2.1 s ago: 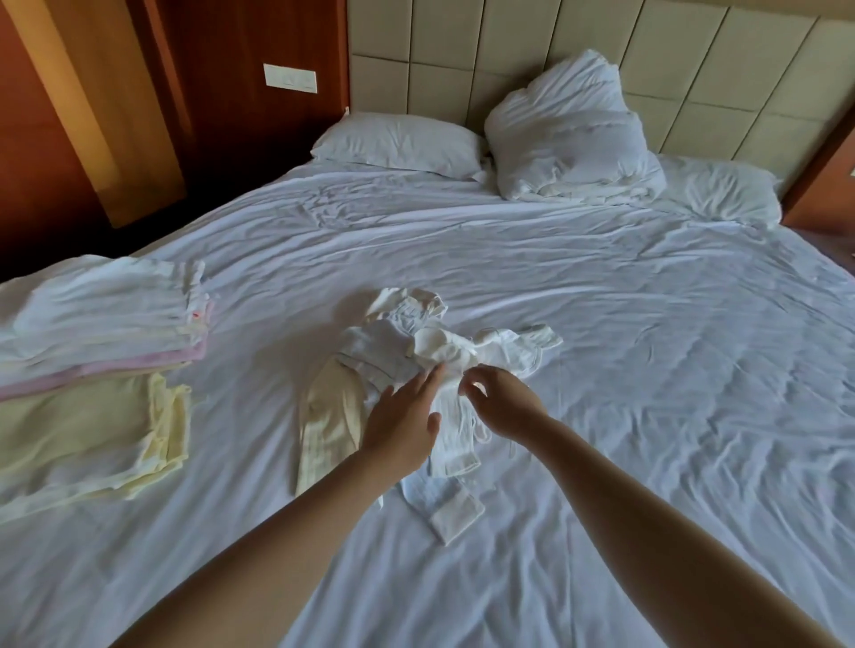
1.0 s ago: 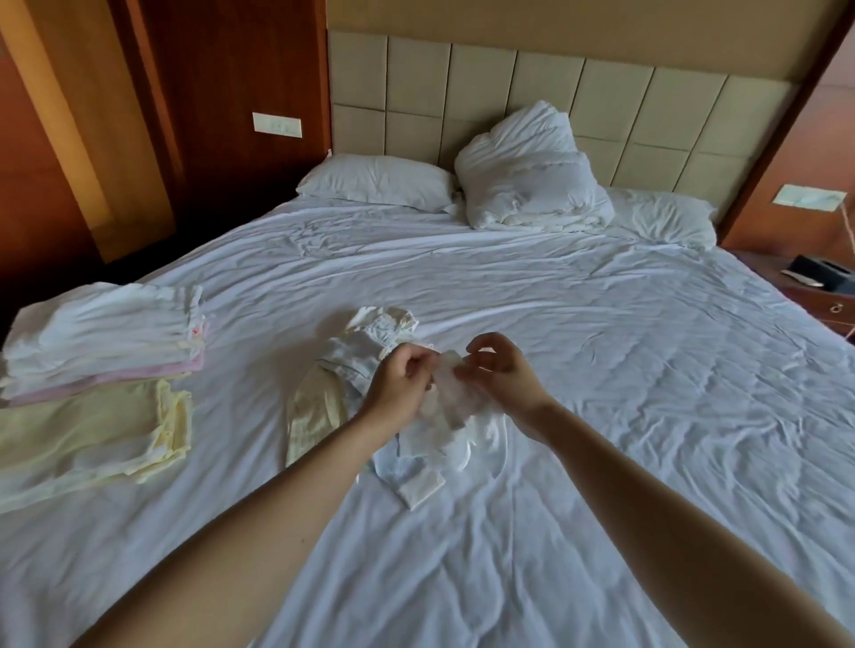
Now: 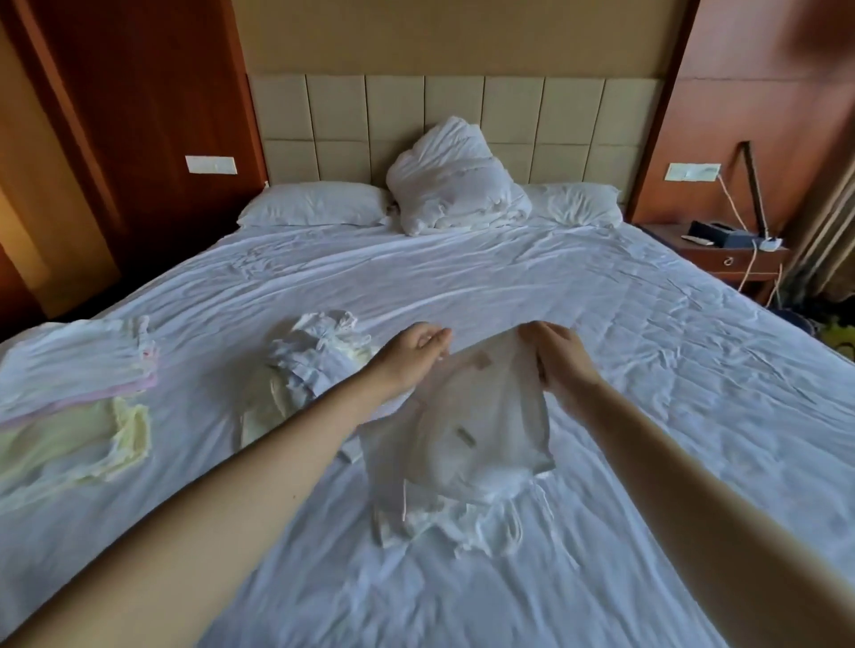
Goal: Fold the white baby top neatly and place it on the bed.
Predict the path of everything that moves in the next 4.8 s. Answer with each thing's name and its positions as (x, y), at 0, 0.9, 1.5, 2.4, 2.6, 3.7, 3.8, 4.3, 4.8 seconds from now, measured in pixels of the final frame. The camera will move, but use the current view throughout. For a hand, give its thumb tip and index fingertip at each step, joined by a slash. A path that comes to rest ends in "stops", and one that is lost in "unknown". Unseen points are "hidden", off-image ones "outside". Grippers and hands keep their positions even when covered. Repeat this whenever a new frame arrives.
white baby top: (468, 434) (463, 498) (482, 496) (466, 459) (445, 393) (428, 510) (429, 513) (437, 517) (437, 521)
left hand: (449, 333)/(451, 341) (398, 472)/(410, 461) (435, 479)/(444, 471) (407, 396)/(408, 402) (369, 337)/(370, 345) (391, 503)/(411, 481) (397, 502)/(410, 483) (404, 505)/(406, 503) (406, 509)/(401, 508)
right hand: (523, 336)/(515, 344) (447, 471)/(453, 489) (472, 441)/(456, 435) (510, 396)/(516, 390) (539, 345)/(526, 340) (481, 501)/(481, 492) (483, 512)/(482, 500) (487, 511)/(488, 503) (493, 511)/(494, 527)

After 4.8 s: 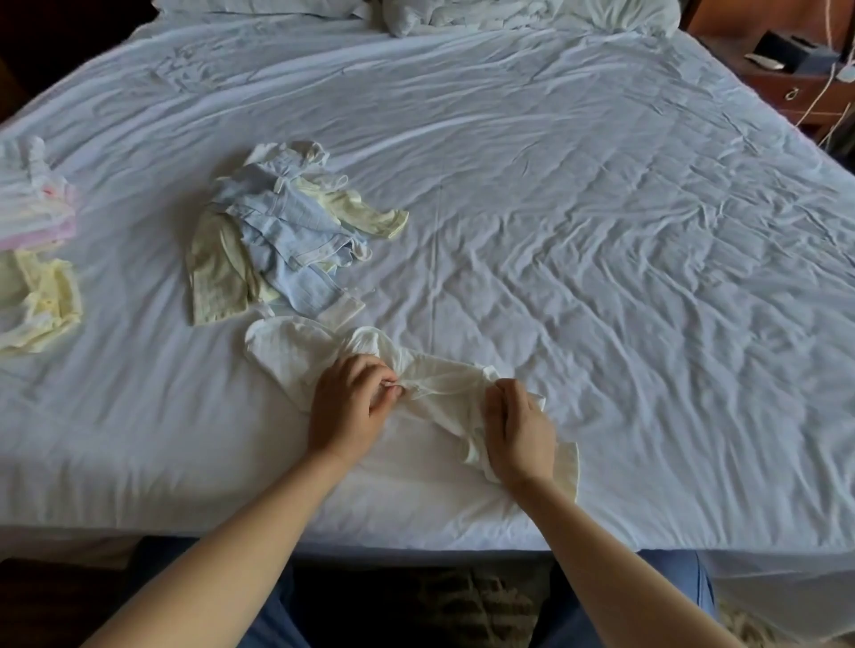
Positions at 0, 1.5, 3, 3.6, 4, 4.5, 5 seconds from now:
white baby top: (430, 398) (479, 246) (478, 341) (487, 327) (491, 325) (467, 330) (489, 322)
left hand: (395, 386)/(390, 384) outside (443, 261)/(427, 250) (519, 377)/(523, 368) (534, 330)/(516, 343) (469, 330)/(449, 317) (475, 355)/(471, 330)
right hand: (496, 392)/(495, 406) outside/(832, 8) (550, 265)/(552, 263) (539, 349)/(532, 344) (527, 300)/(530, 297) (479, 278)/(477, 275) (526, 329)/(527, 316)

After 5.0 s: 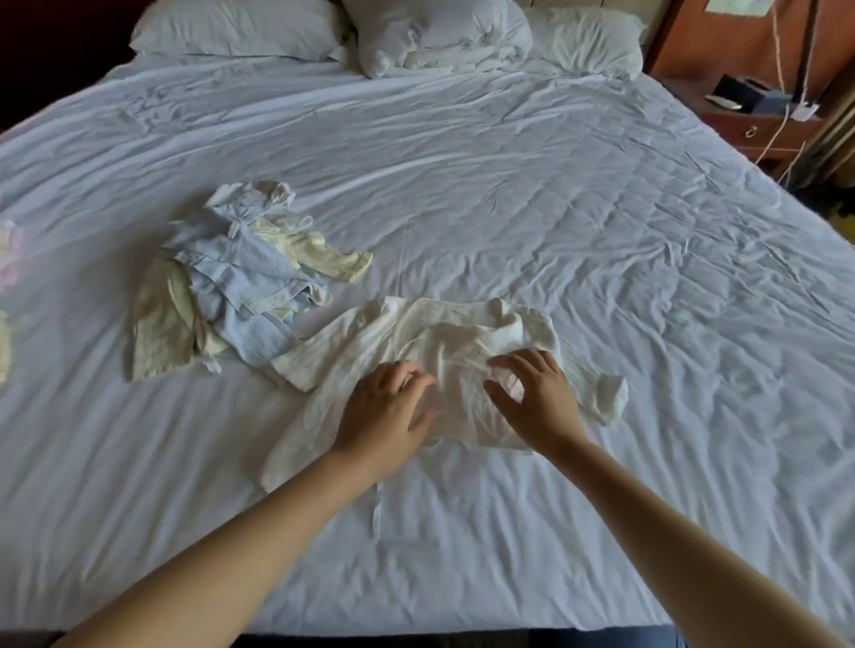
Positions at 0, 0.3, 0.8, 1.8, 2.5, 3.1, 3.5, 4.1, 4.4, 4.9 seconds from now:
white baby top: (448, 374) (455, 380) (458, 379) (465, 412) (463, 408) (462, 409) (467, 406) (464, 405) stops
left hand: (432, 412)/(429, 383) (439, 447)/(443, 397) (416, 428)/(430, 418) (500, 350)/(496, 353) (507, 309)/(501, 314) (515, 326)/(521, 324) (507, 335)/(499, 310) (449, 335)/(451, 326) (449, 352)/(447, 351) (432, 447)/(438, 421)
right hand: (486, 382)/(489, 365) (506, 460)/(517, 413) (532, 444)/(529, 419) (594, 372)/(591, 351) (602, 379)/(602, 369) (675, 391)/(657, 378) (584, 371)/(572, 356) (498, 336)/(492, 311) (490, 359)/(490, 339) (489, 437)/(500, 390)

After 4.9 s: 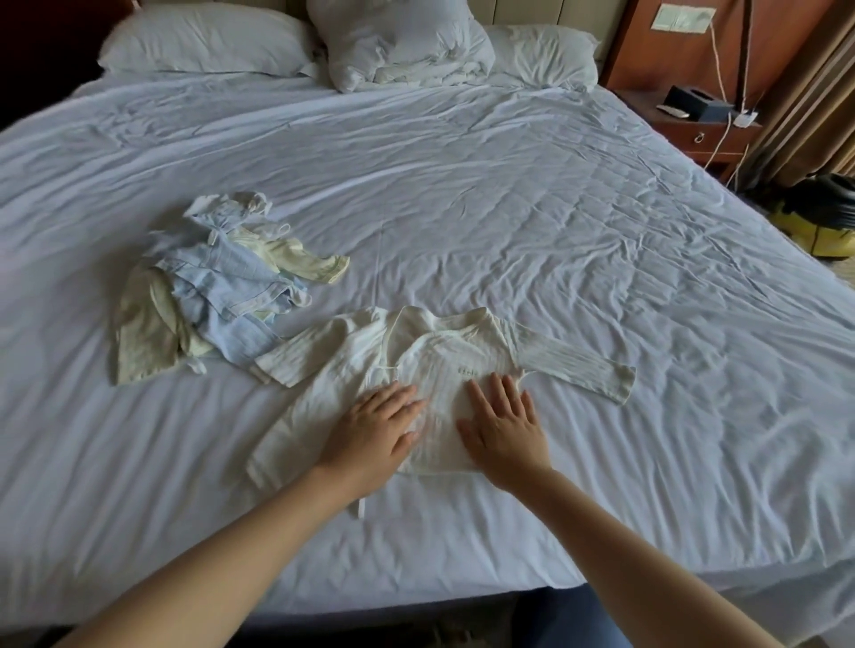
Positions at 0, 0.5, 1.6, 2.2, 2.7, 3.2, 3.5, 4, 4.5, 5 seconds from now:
white baby top: (434, 391) (410, 393) (408, 392) (440, 385) (433, 392) (439, 393) (434, 389) stops
left hand: (411, 430)/(417, 408) (330, 454)/(333, 437) (337, 359)/(333, 381) (454, 384)/(458, 394) (363, 305)/(360, 297) (362, 307)/(354, 306) (354, 319)/(349, 306) (354, 460)/(346, 434) (371, 421)/(363, 413) (350, 424)/(358, 416)
right hand: (462, 418)/(472, 376) (390, 377)/(376, 346) (393, 330)/(390, 307) (450, 333)/(438, 316) (392, 308)/(403, 317) (406, 296)/(412, 301) (397, 305)/(408, 291) (376, 434)/(381, 407) (418, 391)/(418, 396) (398, 411)/(395, 412)

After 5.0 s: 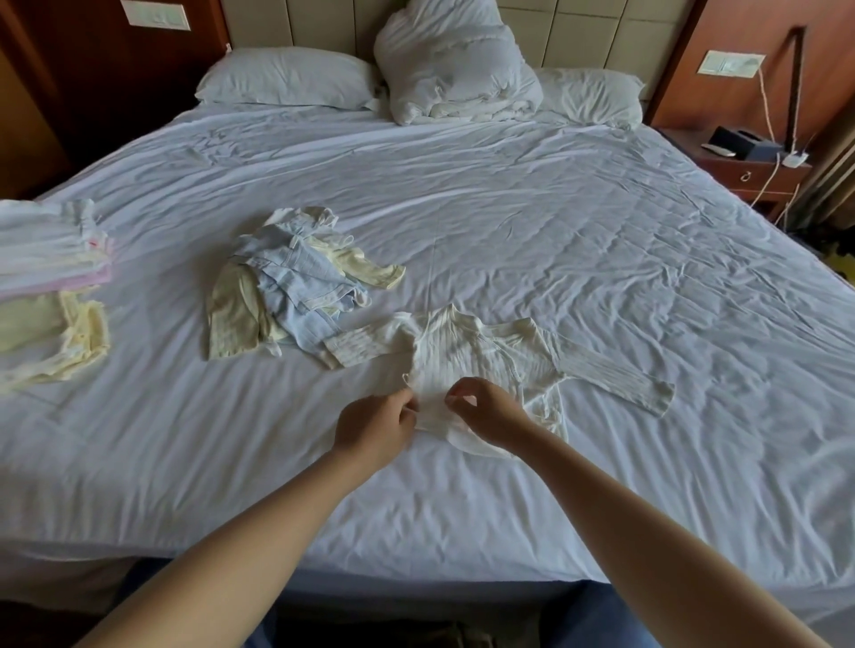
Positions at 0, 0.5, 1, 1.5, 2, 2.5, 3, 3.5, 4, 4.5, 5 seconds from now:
left hand: (407, 407)/(413, 401) (384, 375)/(387, 368) (348, 331)/(340, 327) (343, 307)/(332, 303) (451, 310)/(442, 292) (502, 323)/(494, 320) (441, 349)/(431, 322) (527, 366)/(519, 331) (597, 398)/(590, 368) (563, 337)/(567, 334) (459, 312)/(457, 320)
right hand: (449, 400)/(445, 402) (451, 375)/(448, 348) (422, 340)/(420, 323) (403, 349)/(414, 319) (489, 380)/(482, 355) (522, 375)/(526, 369) (478, 365)/(486, 335) (581, 368)/(573, 355) (639, 388)/(644, 366) (594, 338)/(585, 339) (478, 313)/(464, 323)

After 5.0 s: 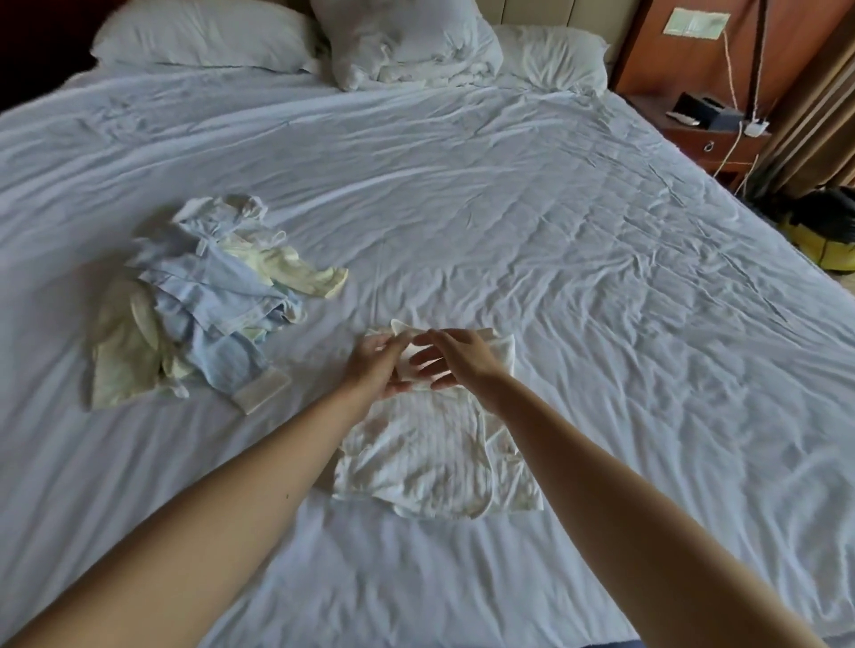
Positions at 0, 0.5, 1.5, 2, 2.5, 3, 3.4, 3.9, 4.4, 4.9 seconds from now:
white baby top: (437, 421) (435, 423) (437, 424) (435, 390) (438, 433) (438, 443) (436, 439) (432, 437) (435, 436) (384, 445)
left hand: (407, 333)/(407, 339) (382, 365)/(393, 345) (401, 355)/(379, 321) (389, 316)/(373, 311) (354, 425)/(359, 419) (359, 433)/(369, 439) (424, 441)/(416, 393) (384, 420)/(356, 377) (379, 412)/(381, 388) (284, 420)/(306, 386)
right hand: (429, 335)/(413, 346) (471, 372)/(463, 343) (474, 368)/(478, 326) (492, 330)/(500, 323) (520, 423)/(501, 417) (503, 424)/(499, 430) (463, 427)/(467, 387) (490, 423)/(502, 385) (495, 427)/(500, 387) (456, 428)/(451, 377)

